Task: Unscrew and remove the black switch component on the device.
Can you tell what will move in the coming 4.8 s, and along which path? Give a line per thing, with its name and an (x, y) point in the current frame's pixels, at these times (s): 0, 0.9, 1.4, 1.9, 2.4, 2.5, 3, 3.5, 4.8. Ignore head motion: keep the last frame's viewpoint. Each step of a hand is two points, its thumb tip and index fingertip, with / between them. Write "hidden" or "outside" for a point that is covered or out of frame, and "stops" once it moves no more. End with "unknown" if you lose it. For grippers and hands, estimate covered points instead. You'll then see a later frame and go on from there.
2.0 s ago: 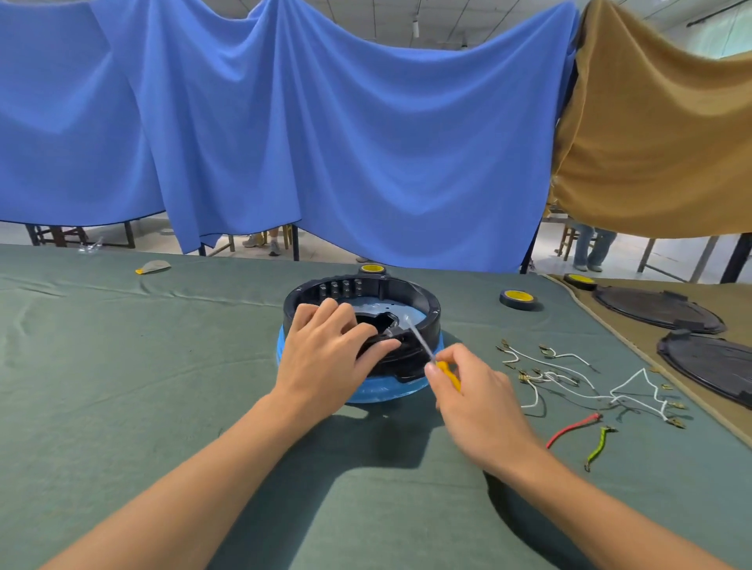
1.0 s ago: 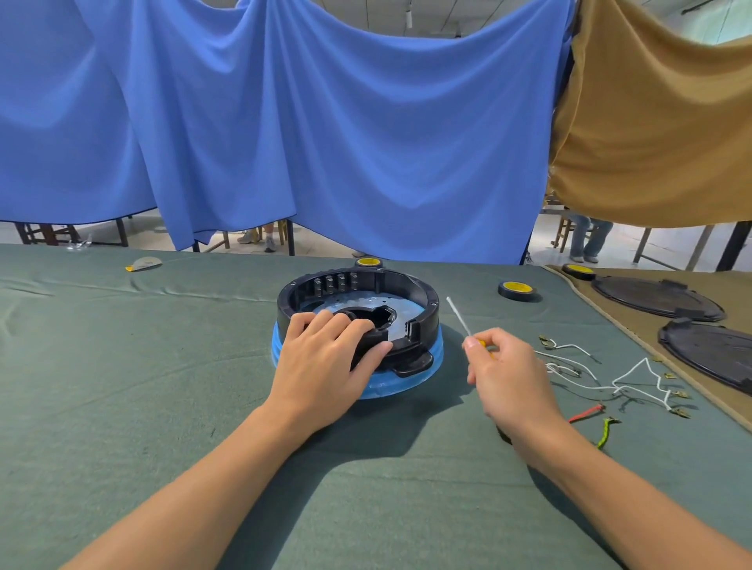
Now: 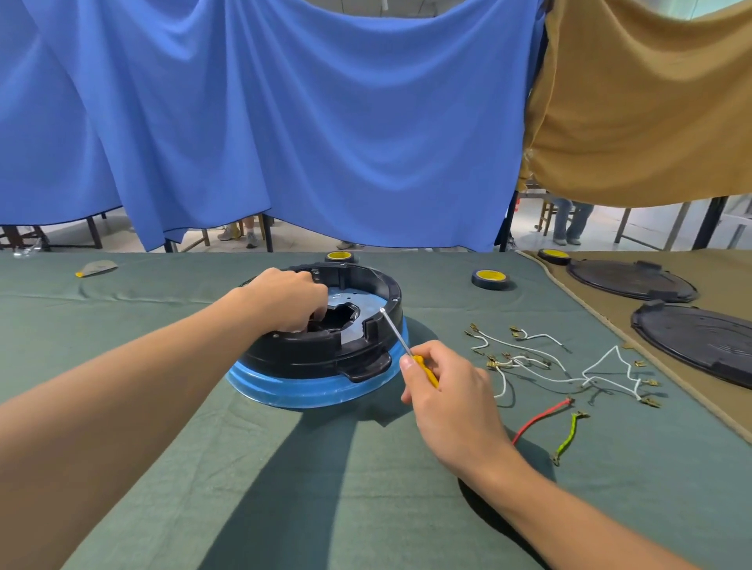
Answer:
round black and blue cooker base: (320, 335) (312, 335) (312, 335) (312, 335) (312, 334) (311, 332) (313, 344) (331, 364) (314, 375)
yellow-handled screwdriver: (415, 357) (524, 331) (593, 372) (648, 378) (637, 354) (606, 345) (432, 295) (434, 295) (298, 314)
black power socket component: hidden (472, 320) (551, 398) (609, 401) (617, 407) stops
left hand: (306, 309)/(321, 310) (467, 298)/(485, 306) (537, 381)/(530, 343) (399, 349)/(393, 344) (394, 340)/(368, 333) (376, 335)/(346, 341) (363, 350)/(350, 366) (249, 277)/(260, 272) (225, 319)/(247, 304)
right hand: (405, 352)/(402, 370) (481, 293)/(472, 313) (558, 404)/(550, 393) (615, 405)/(601, 392) (598, 371)/(590, 361) (568, 358)/(562, 357) (399, 292)/(413, 297) (407, 315)/(408, 304) (282, 305)/(300, 338)

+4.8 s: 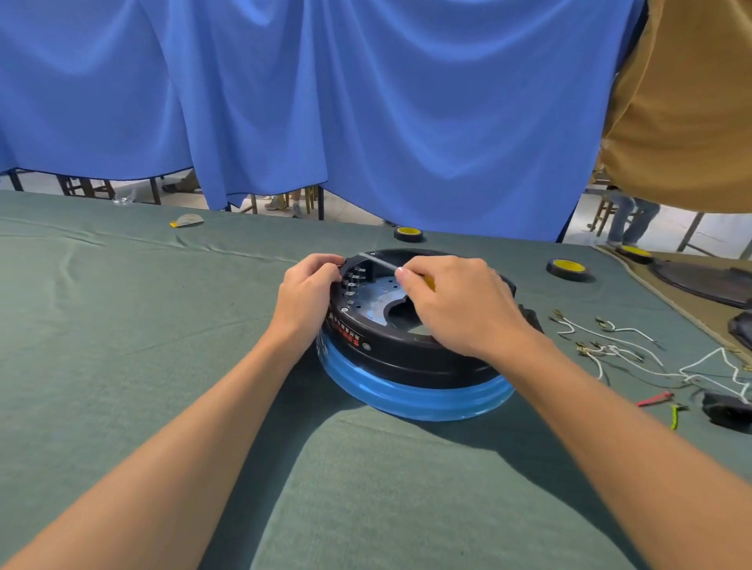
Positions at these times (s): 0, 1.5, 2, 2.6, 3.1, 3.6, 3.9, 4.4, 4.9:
round black and blue cooker base: (417, 335) (423, 331) (423, 330) (421, 331) (415, 310) (415, 298) stops
yellow-handled screwdriver: (414, 275) (394, 290) (393, 297) (393, 292) (464, 257) (426, 301) (404, 309) (399, 312) (398, 327)
left hand: (336, 274)/(351, 263) (341, 279)/(357, 261) (341, 279)/(364, 263) (337, 277)/(352, 260) (345, 275)/(342, 258) (363, 272)/(380, 269) (366, 272)/(386, 270) (374, 273)/(389, 272) (375, 273)/(389, 275)
right hand: (401, 265)/(411, 298) (389, 278)/(387, 288) (384, 284)/(387, 295) (394, 276)/(411, 295) (481, 255)/(490, 279) (440, 308)/(434, 300) (447, 350)/(412, 304) (436, 352)/(408, 304) (422, 349)/(395, 308)

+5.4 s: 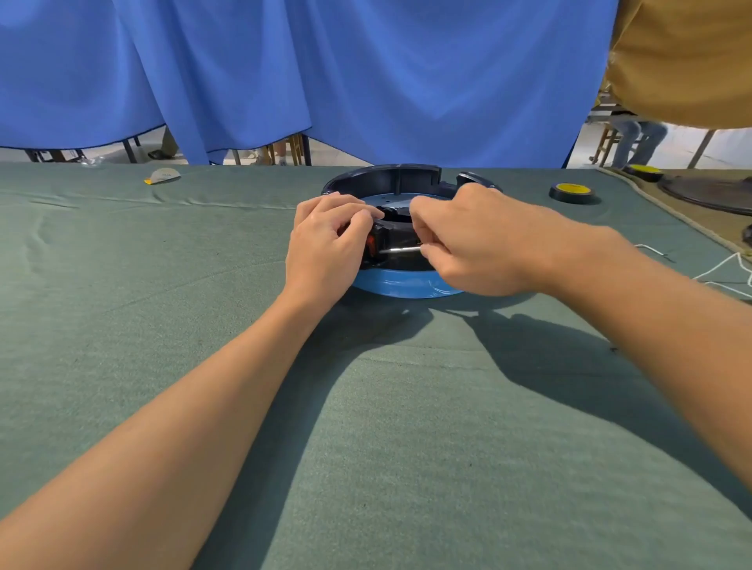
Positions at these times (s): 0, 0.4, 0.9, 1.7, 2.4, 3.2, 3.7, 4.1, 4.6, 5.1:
yellow-handled screwdriver: (417, 249) (415, 260) (416, 259) (410, 273) (451, 265) (375, 297) (567, 244) (617, 258) (636, 269) (625, 293)
black rocker switch with red button: (371, 244) (371, 244) (371, 244) (371, 244) (359, 265) (345, 316) (482, 301) (588, 290) (600, 304) (588, 324)
left hand: (359, 209)/(385, 213) (358, 207)/(380, 209) (358, 206)/(381, 204) (345, 206)/(366, 199) (347, 207)/(367, 202) (325, 205)/(338, 191) (378, 212)/(383, 202) (398, 216)/(400, 214) (388, 218)/(390, 225) (387, 216)/(389, 221)
right hand: (426, 241)/(434, 243) (427, 256)/(450, 270) (421, 254)/(443, 281) (413, 268)/(412, 291) (428, 254)/(439, 274) (324, 328)/(341, 306) (513, 265)/(514, 260) (568, 274)/(572, 275) (581, 315)/(573, 286) (587, 338)/(570, 313)

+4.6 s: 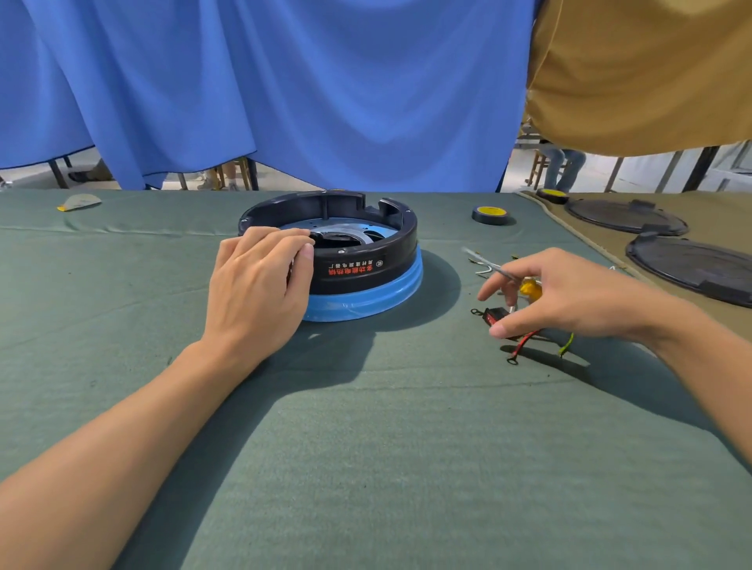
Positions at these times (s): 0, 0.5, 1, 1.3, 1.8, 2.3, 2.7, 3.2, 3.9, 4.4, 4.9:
yellow-handled screwdriver: (524, 286) (517, 308) (491, 260) (401, 206) (352, 211) (340, 215) (341, 206) (368, 199) (330, 294) (315, 294) (336, 284)
black rocker switch with red button: (497, 319) (489, 338) stops
left hand: (301, 245)/(307, 251) (299, 243)/(306, 248) (260, 232)/(260, 218) (263, 238)/(270, 223) (264, 237)/(253, 215) (265, 236)/(266, 211) (264, 234)/(256, 210) (257, 234)/(270, 218) (255, 232)/(267, 216) (255, 232)/(267, 217) (255, 233)/(272, 230)
right hand: (482, 330)/(476, 303) (489, 351)/(474, 328) (469, 267)/(442, 262) (380, 209)/(350, 217) (329, 207)/(350, 226) (309, 214)/(344, 228) (292, 184)/(337, 225) (325, 177)/(366, 203) (318, 300)/(335, 302) (321, 311)/(330, 312) (325, 285)/(354, 304)

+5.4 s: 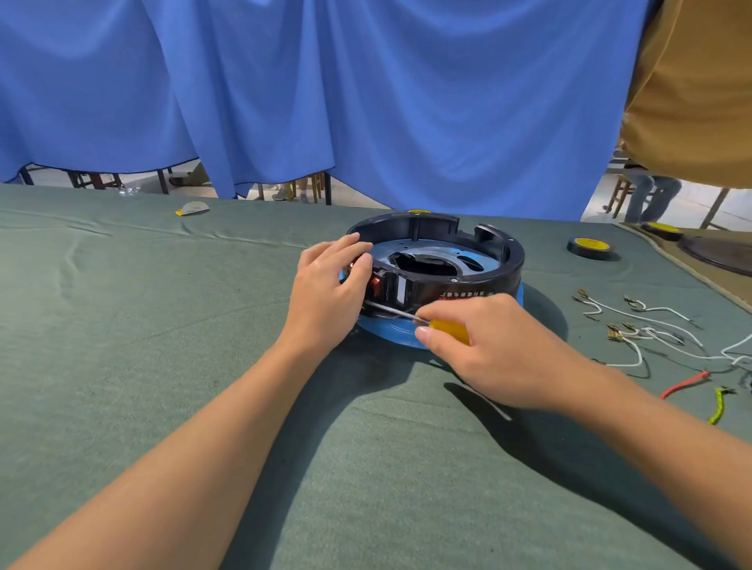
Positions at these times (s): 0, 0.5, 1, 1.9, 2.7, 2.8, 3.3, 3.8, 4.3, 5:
yellow-handled screwdriver: (430, 323) (438, 333) (450, 306) (424, 326) (470, 308) (467, 307) (469, 304) (511, 292) (495, 336) (663, 387)
black rocker switch with red button: (376, 284) (376, 284) (376, 284) (376, 284) (376, 284) (376, 284) (375, 309) (453, 318) (468, 357) (665, 438)
left hand: (361, 254)/(371, 242) (363, 252)/(371, 242) (361, 252)/(375, 246) (364, 252)/(371, 241) (362, 253)/(371, 242) (363, 252)/(368, 240) (403, 288)/(361, 300) (451, 249)/(437, 297) (447, 254)/(476, 306) (480, 284)/(492, 355)
right hand: (417, 325)/(415, 330) (426, 336)/(438, 344) (440, 279)/(478, 322) (407, 306)/(443, 348) (452, 286)/(477, 323) (450, 289)/(466, 319) (457, 288)/(464, 321) (458, 281)/(494, 314) (455, 359)/(447, 332) (637, 417)/(630, 414)

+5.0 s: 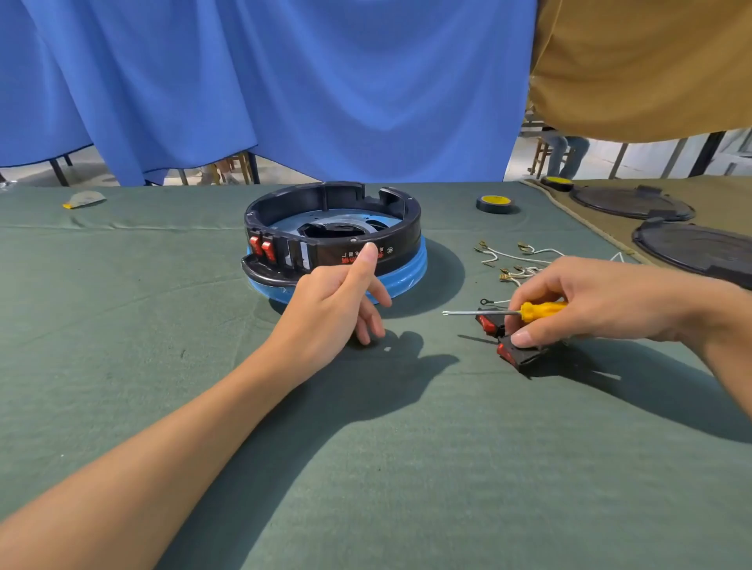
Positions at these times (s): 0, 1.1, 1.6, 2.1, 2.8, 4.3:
round black and blue cooker base: (335, 244) (335, 244) (339, 246) (340, 247) (341, 247) (320, 240)
yellow-handled screwdriver: (524, 311) (555, 266) (388, 199) (342, 209) (346, 210) (337, 219)
left hand: (367, 241)/(389, 306) (358, 244)/(351, 285) (281, 224)/(260, 210) (262, 226)/(269, 215) (263, 225)/(268, 211) (257, 231)/(271, 217)
right hand: (504, 339)/(503, 339) (528, 295)/(525, 294) (367, 194)/(371, 208) (305, 206)/(341, 237) (306, 213)/(341, 238) (313, 215)/(373, 230)

